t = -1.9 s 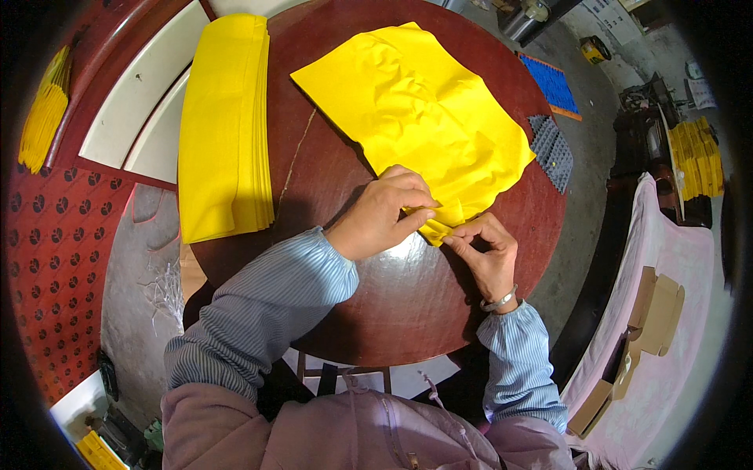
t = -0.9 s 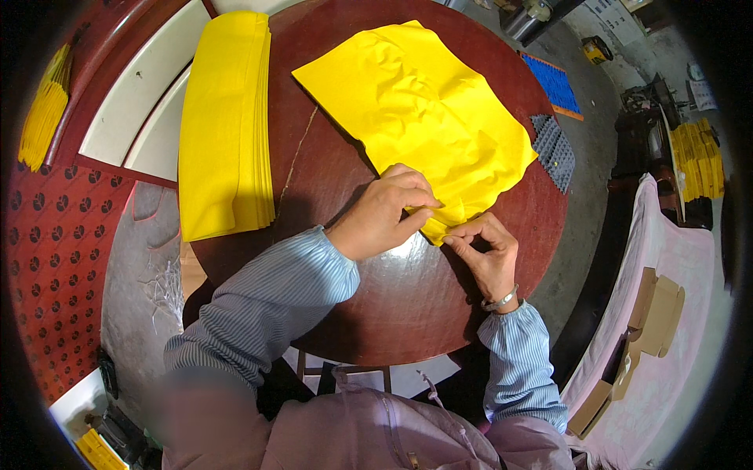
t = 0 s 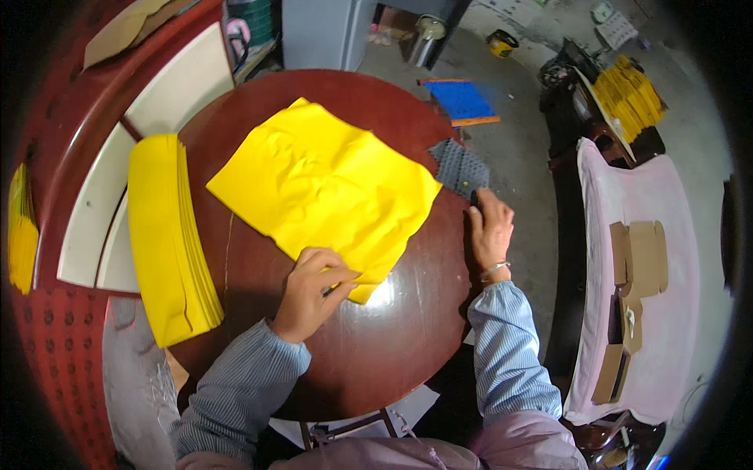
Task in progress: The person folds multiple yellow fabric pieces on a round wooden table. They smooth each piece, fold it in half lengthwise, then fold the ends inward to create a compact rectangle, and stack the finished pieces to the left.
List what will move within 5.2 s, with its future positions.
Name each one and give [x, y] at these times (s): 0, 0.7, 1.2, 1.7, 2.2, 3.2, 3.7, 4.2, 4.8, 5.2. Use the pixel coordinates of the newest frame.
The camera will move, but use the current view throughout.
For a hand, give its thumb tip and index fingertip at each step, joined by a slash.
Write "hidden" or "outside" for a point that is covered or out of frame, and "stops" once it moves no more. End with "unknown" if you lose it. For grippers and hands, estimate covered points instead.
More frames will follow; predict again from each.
right hand: [473, 207]/[479, 190] [377, 296]/[375, 286] [375, 295]/[377, 285] stops

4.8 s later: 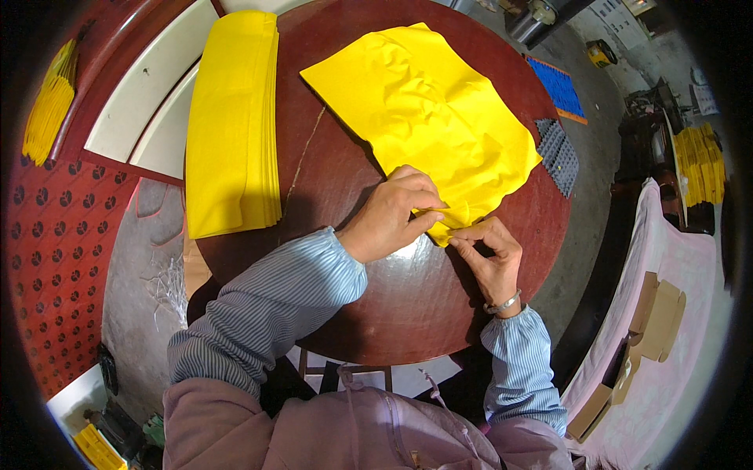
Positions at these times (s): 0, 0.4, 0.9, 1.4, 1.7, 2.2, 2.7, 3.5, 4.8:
yellow fabric sheet: [424, 121] [423, 121] [423, 121] [425, 120] [431, 114] [428, 115] [425, 112] [394, 272] [394, 267]
left hand: [434, 218]/[437, 207] [429, 222]/[437, 210] [432, 217]/[437, 207] [430, 221]/[437, 208] [428, 216]/[432, 206] [480, 208]/[480, 188] [382, 151]/[405, 137] [320, 327]/[335, 313] [283, 290]/[256, 255]
right hand: [452, 243]/[459, 234] [452, 242]/[460, 234] [451, 244]/[458, 236] [456, 237]/[470, 220] [447, 226]/[463, 204] [490, 206]/[496, 192] [493, 196]/[498, 180] [481, 332]/[476, 326] [489, 298]/[495, 298]

